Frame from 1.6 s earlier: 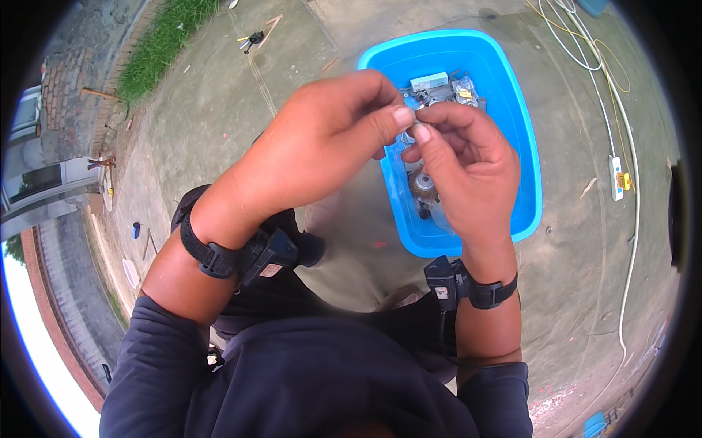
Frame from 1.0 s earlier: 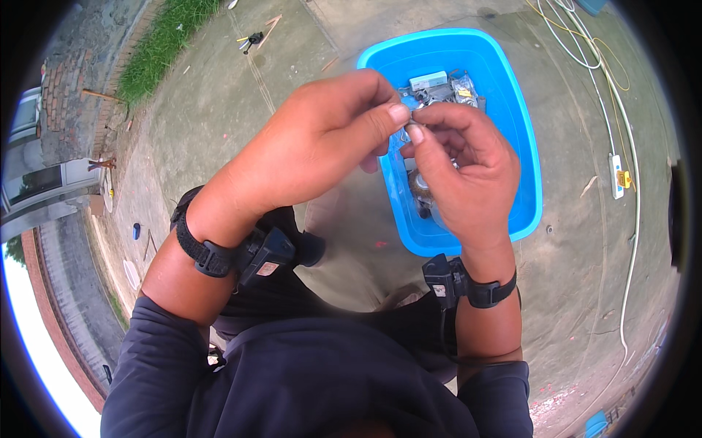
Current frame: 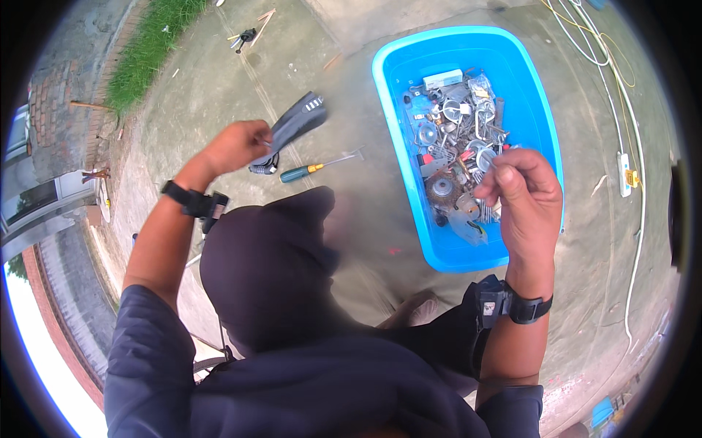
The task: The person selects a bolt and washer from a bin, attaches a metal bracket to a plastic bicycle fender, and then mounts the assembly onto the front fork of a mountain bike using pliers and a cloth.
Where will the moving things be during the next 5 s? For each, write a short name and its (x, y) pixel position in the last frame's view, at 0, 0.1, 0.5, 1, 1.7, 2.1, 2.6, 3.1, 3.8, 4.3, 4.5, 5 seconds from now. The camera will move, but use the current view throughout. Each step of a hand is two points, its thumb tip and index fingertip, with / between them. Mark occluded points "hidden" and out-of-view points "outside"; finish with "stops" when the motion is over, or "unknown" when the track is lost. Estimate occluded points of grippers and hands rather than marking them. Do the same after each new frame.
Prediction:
black plastic bicycle fender with metal bracket: (290, 126) (290, 126) (290, 126) (290, 126) (292, 120) (297, 119) (274, 95) (94, 56) hidden hidden hidden hidden
long steel bolt: (489, 175) (482, 178) (489, 144) (527, 137) (505, 140) (495, 142) (474, 131) hidden hidden hidden hidden hidden
left hand: (265, 151)/(264, 141) (289, 162)/(289, 154) (312, 175)/(313, 168) (300, 157)/(305, 155) (299, 140)/(284, 121) (297, 143)/(290, 120) (280, 131)/(266, 105) (183, 150)/(172, 70) unknown
right hand: (501, 167)/(495, 161) (506, 167)/(497, 166) (504, 151)/(499, 143) (537, 145)/(532, 134) (515, 143)/(512, 135) (504, 139)/(503, 135) (483, 125)/(466, 125) (109, 88)/(134, 40) unknown

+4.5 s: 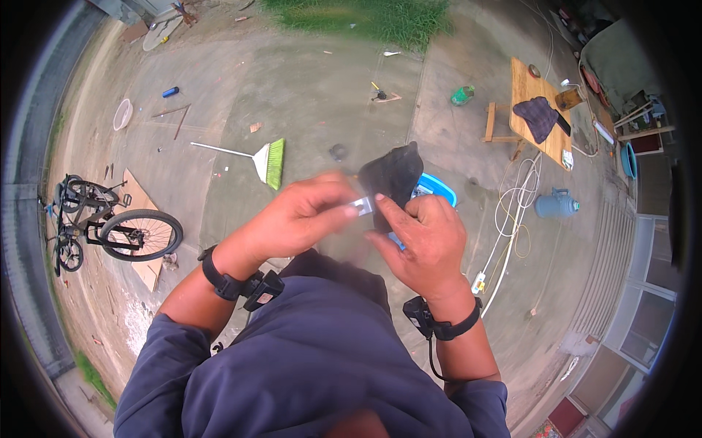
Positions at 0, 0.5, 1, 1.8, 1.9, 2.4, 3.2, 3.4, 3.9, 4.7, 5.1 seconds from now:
black plastic bicycle fender with metal bracket: (391, 177) (240, 179) (168, 193) (159, 200) (159, 203) (155, 207) (103, 254) (97, 269) (95, 272) (123, 217) (121, 218)
long steel bolt: hidden hidden hidden (184, 199) (183, 198) (158, 192) hidden hidden hidden hidden hidden
left hand: (350, 213)/(360, 210) (217, 229)/(229, 228) (160, 236)/(170, 233) (175, 212)/(176, 209) (177, 209)/(177, 208) (150, 214)/(151, 214) (112, 256)/(121, 253) (97, 261)/(101, 257) (94, 263)/(96, 261) (113, 269)/(118, 269) (116, 268)/(120, 268)
right hand: (381, 234)/(385, 202) (258, 223)/(236, 200) (188, 228)/(166, 212) (184, 207)/(183, 200) (183, 204)/(183, 198) (159, 194)/(160, 191) (100, 225)/(102, 226) (97, 240)/(100, 240) (95, 244)/(98, 244) (124, 199)/(128, 200) (123, 203)/(128, 205)

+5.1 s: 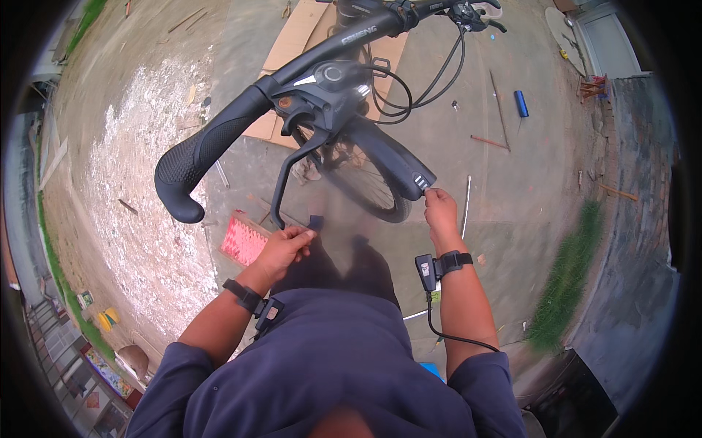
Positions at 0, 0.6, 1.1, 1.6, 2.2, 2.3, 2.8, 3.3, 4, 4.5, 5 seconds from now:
black plastic bicycle fender with metal bracket: (389, 157) (352, 134) (349, 120) (340, 114) (324, 105) (316, 104) (318, 106) (318, 106) (315, 96) (312, 95) (314, 100)
left hand: (311, 233)/(315, 237) (289, 209)/(293, 214) (292, 210)/(295, 215) (292, 195)/(295, 198) (303, 116)/(305, 118) (299, 118)/(302, 119) (304, 114)/(306, 114) (300, 116)/(304, 115) (298, 100)/(300, 104) (302, 113)/(304, 111) (304, 118)/(305, 117)
right hand: (428, 191)/(422, 195) (369, 138)/(363, 147) (358, 122)/(352, 135) (358, 115)/(351, 137) (356, 113)/(352, 132) (352, 112)/(349, 131) (359, 117)/(352, 132) stops

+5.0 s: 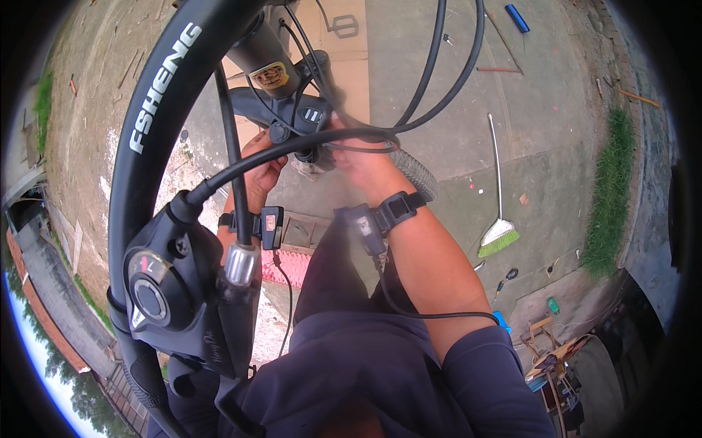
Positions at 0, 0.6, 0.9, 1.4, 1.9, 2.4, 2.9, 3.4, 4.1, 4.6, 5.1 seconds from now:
black plastic bicycle fender with metal bracket: (274, 109) (273, 104) (271, 105) (275, 111) (266, 108) (249, 97) (246, 98) (256, 108) (185, 190) (285, 264) (326, 306)
left hand: (275, 132)/(275, 130) (271, 129)/(272, 125) (271, 131)/(273, 127) (274, 135)/(278, 133) (268, 131)/(272, 129) (258, 121)/(258, 112) (256, 121)/(257, 115) (252, 122)/(253, 122) (209, 213)/(215, 212) (269, 261)/(281, 269) (280, 274)/(288, 287)
right hand: (335, 110)/(338, 131) (338, 117)/(335, 130) (336, 118)/(336, 129) (333, 126)/(336, 136) (324, 128)/(331, 141) (322, 128)/(318, 123) (328, 125)/(323, 117) (330, 122)/(324, 116) (311, 226)/(302, 201) (318, 288)/(319, 275) (372, 312)/(359, 306)

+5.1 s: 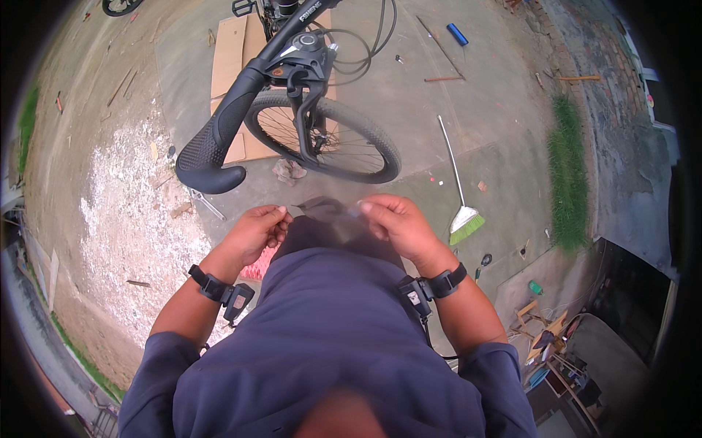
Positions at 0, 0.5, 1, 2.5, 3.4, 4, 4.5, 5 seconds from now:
black plastic bicycle fender with metal bracket: (327, 210) (379, 212) (418, 214) (417, 220) (416, 206) (398, 200) (350, 204) (297, 208)
long steel bolt: hidden hidden hidden hidden hidden hidden (405, 177) (349, 130)
left hand: (283, 207)/(288, 222) (313, 213)/(318, 223) (343, 223)/(350, 220) (367, 218)/(369, 211) (403, 233)/(404, 224) (399, 222)/(398, 213) (330, 203)/(326, 194) (274, 208)/(271, 201)
right hand: (365, 205)/(353, 211) (415, 208)/(408, 214) (447, 209)/(440, 215) (441, 218)/(435, 220) (420, 236)/(417, 231) (412, 218)/(407, 212) (404, 179)/(394, 163) (351, 129)/(349, 123)

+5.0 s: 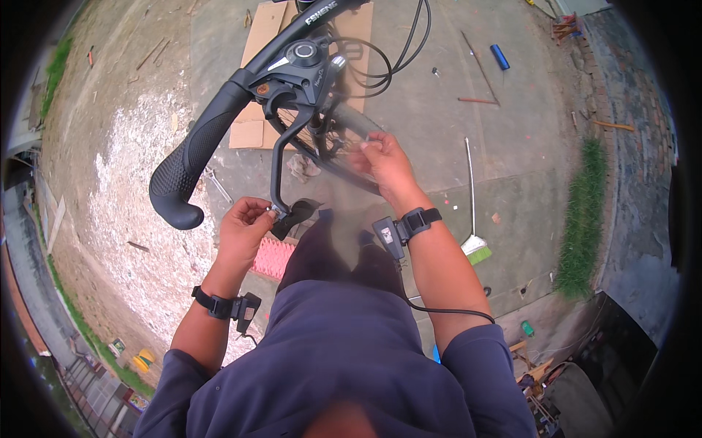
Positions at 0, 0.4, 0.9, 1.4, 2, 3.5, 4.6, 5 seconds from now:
black plastic bicycle fender with metal bracket: (294, 217) (284, 210) (269, 210) (268, 206) (233, 128) (260, 128) (281, 117) (276, 118)
dark gray mountain bike: (307, 68) (307, 68) (307, 68) (331, 60) (314, 53) (324, 50) stops
left hand: (271, 213)/(269, 205) (256, 215)/(254, 208) (252, 211)/(250, 204) (249, 203)/(247, 196) (209, 126)/(206, 122) (252, 137)/(251, 132) (278, 104)/(280, 100) (279, 102)/(279, 101)
right hand: (366, 143)/(367, 135) (351, 113)/(346, 110) (348, 106)/(348, 104) (349, 108)/(350, 107) (341, 131)/(343, 124) (245, 163)/(264, 145) (298, 124)/(299, 118) (297, 120)/(297, 114)

